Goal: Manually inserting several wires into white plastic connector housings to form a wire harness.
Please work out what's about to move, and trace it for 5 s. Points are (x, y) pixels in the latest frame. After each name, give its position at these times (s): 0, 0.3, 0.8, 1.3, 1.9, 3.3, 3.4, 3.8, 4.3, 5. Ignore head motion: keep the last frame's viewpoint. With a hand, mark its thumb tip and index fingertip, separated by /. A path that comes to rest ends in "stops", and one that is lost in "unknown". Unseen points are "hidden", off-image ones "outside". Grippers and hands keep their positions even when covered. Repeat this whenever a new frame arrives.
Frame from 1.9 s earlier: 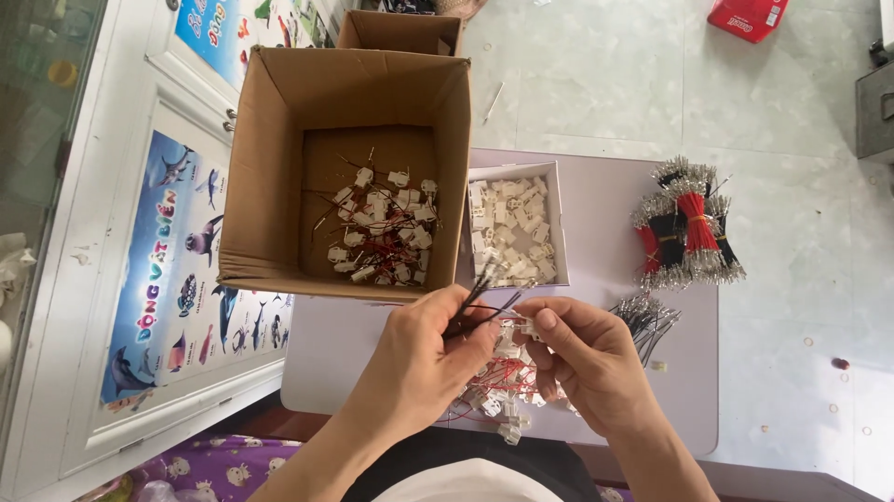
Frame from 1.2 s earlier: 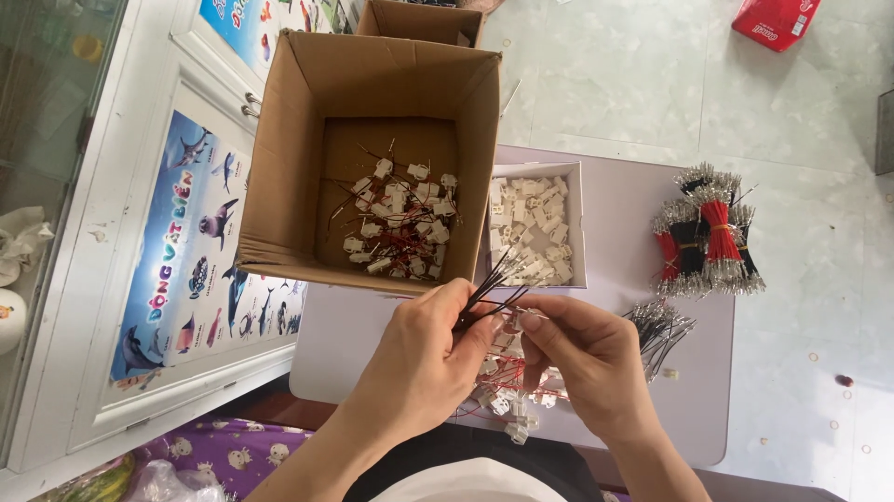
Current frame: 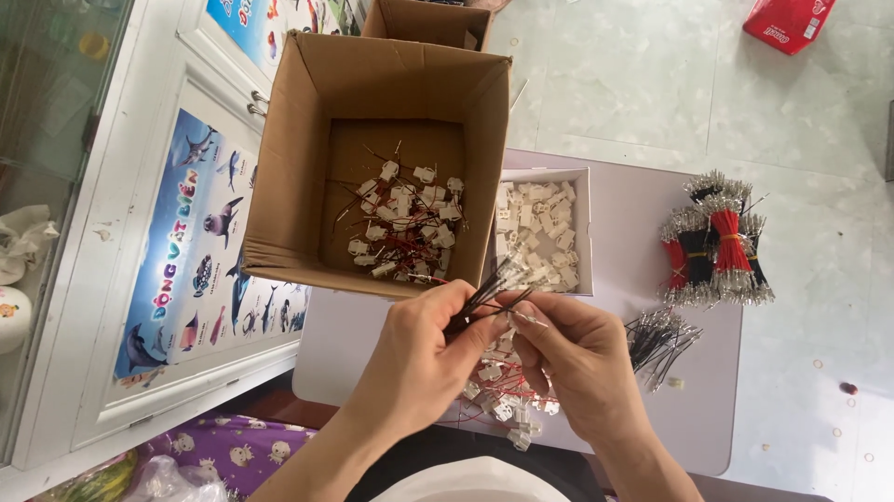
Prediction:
handful of black wires with metal terminals: (475, 300) (463, 293) (288, 209) (411, 289) (504, 335) (430, 306) (433, 307) (466, 325) (502, 318) (512, 324)
white connector with red wire: (514, 315) (514, 307) (453, 212) hidden hidden hidden hidden hidden hidden hidden
white connector with red wire: hidden hidden hidden hidden hidden hidden hidden (529, 320) (559, 320) (559, 321)
left hand: (501, 319)/(486, 318) (494, 309)/(483, 315) (304, 221)/(334, 223) (443, 309)/(445, 312) (525, 345)/(516, 331) (459, 324)/(460, 326) (461, 327)/(462, 329) (493, 337)/(488, 343) (526, 329)/(504, 346) (531, 335)/(522, 330)
right hand: (522, 309)/(500, 305) (515, 304)/(497, 295) (495, 243)/(487, 229) (480, 336)/(483, 319) (587, 323)/(565, 308) (477, 352)/(474, 340) (470, 352)/(474, 340) (517, 326)/(518, 310) (583, 317)/(564, 300) (578, 315)/(557, 301)

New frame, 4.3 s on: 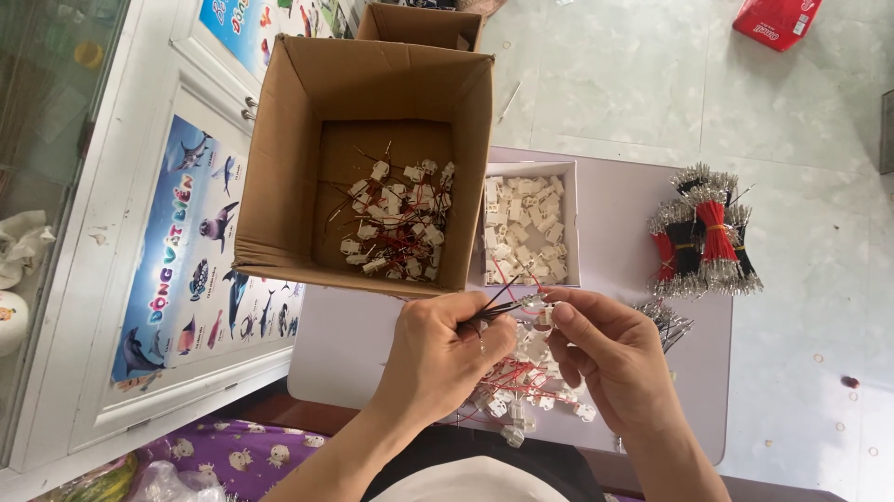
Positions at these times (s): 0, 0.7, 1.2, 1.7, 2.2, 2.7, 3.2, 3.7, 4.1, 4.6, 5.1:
handful of black wires with metal terminals: (485, 314) (493, 319) (479, 308) (446, 292) (461, 296) (468, 305) (293, 218) (423, 269) (446, 290) (460, 286) (452, 301)
white connector with red wire: (545, 315) (544, 316) (530, 307) (519, 310) (518, 311) (510, 302) (455, 249) (476, 271) (494, 290) (519, 317) (525, 303)
left hand: (508, 324)/(487, 341) (511, 329)/(503, 324) (498, 317)/(489, 321) (476, 304)/(468, 319) (481, 307)/(474, 315) (488, 309)/(480, 313) (315, 217)/(359, 232) (449, 278)/(456, 270) (493, 299)/(498, 307) (487, 294)/(486, 302) (485, 313)/(480, 312)
right hand: (568, 311)/(550, 295) (561, 309)/(542, 296) (554, 305)/(533, 290) (538, 308)/(527, 292) (540, 304)/(529, 294) (527, 302)/(519, 299) (459, 236)/(452, 237) (488, 252)/(479, 209) (530, 260)/(528, 217) (546, 287)/(524, 288) (557, 305)/(537, 284)

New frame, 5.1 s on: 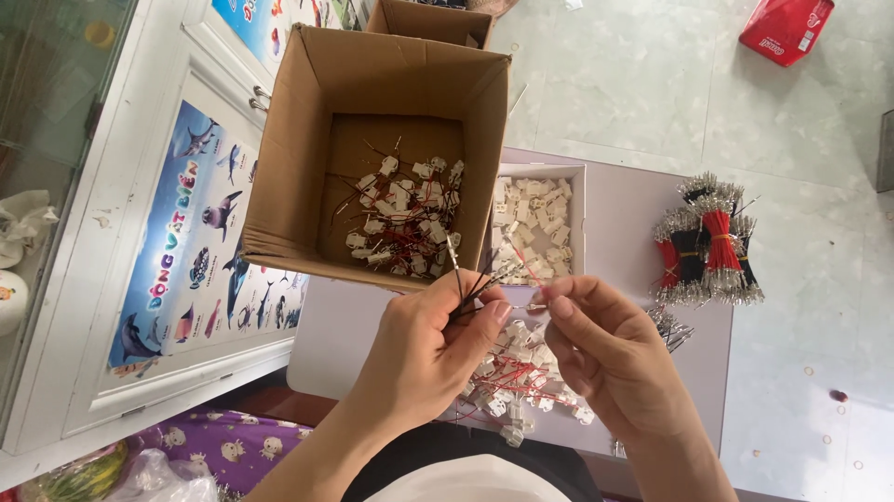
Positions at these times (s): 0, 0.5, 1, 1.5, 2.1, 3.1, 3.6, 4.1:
handful of black wires with metal terminals: (468, 297) (473, 307) (474, 312) (404, 278) (295, 257) (414, 315) (424, 299) (434, 314)
white connector with red wire: (539, 303) (558, 316) (534, 321) (495, 286) hidden hidden hidden hidden
white connector with red wire: hidden hidden hidden hidden hidden (488, 335) (513, 346) (500, 334)
left hand: (501, 309)/(496, 309) (509, 310)/(493, 314) (509, 320)/(501, 328) (419, 281)/(445, 289) (286, 262)/(321, 279) (438, 320)/(413, 333) (445, 309)/(417, 326) (462, 314)/(433, 324)
right hand: (572, 306)/(551, 284) (567, 328)/(548, 294) (533, 331)/(515, 299) (483, 299)/(469, 270) (447, 250)/(442, 233) (504, 331)/(482, 325) (517, 349)/(496, 335) (511, 338)/(488, 323)

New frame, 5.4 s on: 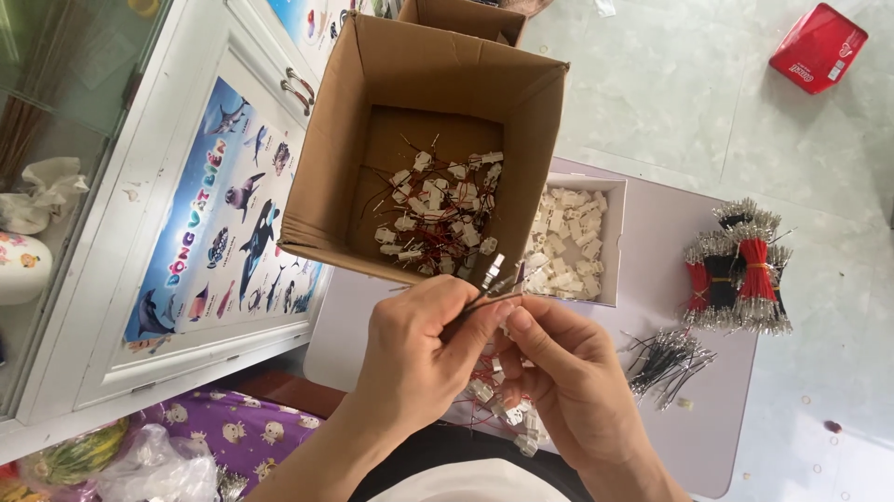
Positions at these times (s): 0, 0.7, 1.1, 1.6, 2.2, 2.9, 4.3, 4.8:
handful of black wires with metal terminals: (472, 305) (322, 231) (417, 293) (477, 330) (494, 347) (493, 329) (487, 350) (512, 359)
white connector with red wire: (508, 321) (487, 244) (487, 244) (487, 244) (487, 244) (487, 244) (487, 244) hidden
white connector with red wire: hidden hidden (496, 323) (559, 333) (565, 329) (540, 337) (573, 320) (611, 348)
left hand: (506, 306)/(471, 321) (346, 219)/(380, 227) (462, 304)/(469, 305) (511, 342)/(494, 353) (520, 360)/(507, 351) (526, 344)/(508, 341) (515, 358)/(527, 336) (546, 377)/(548, 354)
right hand: (526, 317)/(494, 306) (542, 244)/(544, 231) (489, 328)/(496, 305) (570, 353)/(574, 334) (577, 347)/(575, 320) (548, 355)/(546, 326) (569, 342)/(576, 309) (622, 369)/(618, 322)

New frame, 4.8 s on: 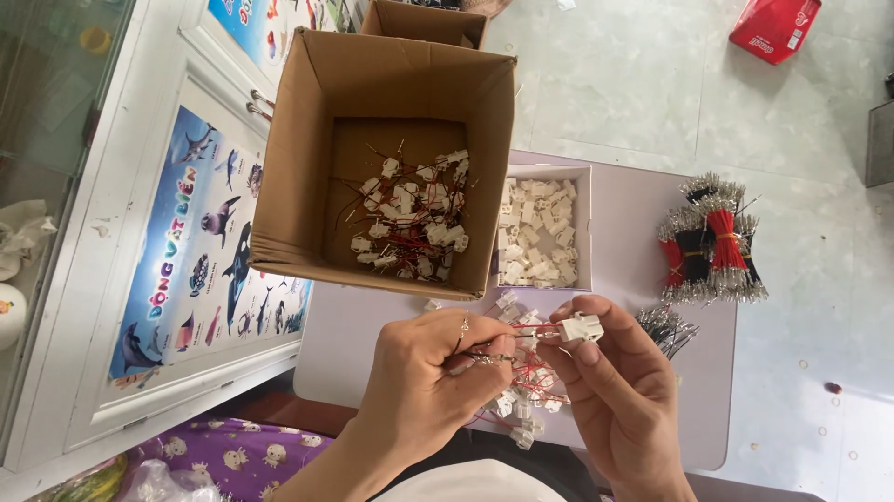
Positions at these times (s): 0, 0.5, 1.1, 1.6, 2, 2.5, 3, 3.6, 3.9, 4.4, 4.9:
handful of black wires with metal terminals: (472, 349) (454, 351) (321, 241) (384, 320) (398, 327) (452, 336) (444, 339) (456, 341) (445, 272) (444, 301) (450, 310)
white connector with red wire: (580, 329) (541, 331) (491, 222) (456, 203) stops
white connector with red wire: hidden hidden hidden hidden hidden (560, 336) (549, 336) (524, 342) (525, 268) (437, 268) (437, 268)
left hand: (506, 362)/(506, 340) (502, 346)/(503, 339) (342, 236)/(388, 244) (423, 312)/(437, 321) (450, 335)/(451, 335) (499, 353)/(497, 356) (491, 352)/(488, 349) (491, 358)/(492, 351) (457, 293)/(453, 304) (445, 299)/(457, 307) (472, 330)/(475, 328)
right hand: (585, 348)/(578, 302) (538, 350)/(541, 307) (481, 239)/(485, 201) (422, 332)/(423, 323) (464, 342)/(464, 308) (569, 352)/(566, 316) (556, 352)/(553, 316) (529, 365)/(528, 326) (512, 286)/(512, 255) (508, 317)/(492, 293) (525, 325)/(516, 310)

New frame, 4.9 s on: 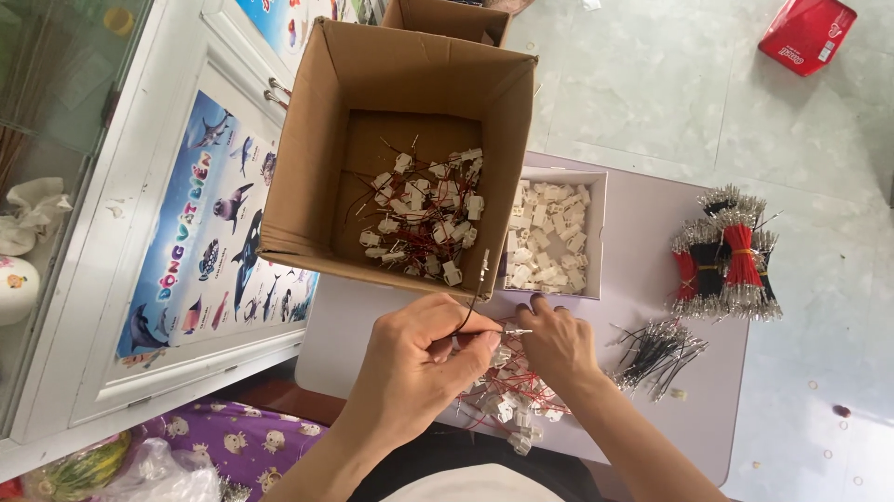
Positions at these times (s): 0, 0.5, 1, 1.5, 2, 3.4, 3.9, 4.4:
handful of black wires with metal terminals: (467, 319) (494, 325) (507, 324) (478, 321) hidden (507, 355) (523, 354) hidden
white connector with red wire: hidden (560, 328) (550, 348) (529, 340) hidden hidden hidden hidden
white connector with red wire: hidden hidden hidden hidden hidden (574, 340) (563, 352) (545, 286)
left hand: (488, 342)/(491, 340) (514, 349)/(508, 347) (532, 355)/(527, 348) (510, 346)/(511, 345) (311, 230)/(341, 227) (539, 358)/(528, 356) (552, 355)/(542, 359) (504, 294)/(508, 292)
right hand: (535, 334)/(528, 318) (569, 327)/(554, 316) (579, 349)/(561, 328) (546, 341)/(534, 323) (533, 253)/(527, 232) (594, 329)/(572, 324) (579, 334)/(558, 337) (589, 325)/(563, 311)

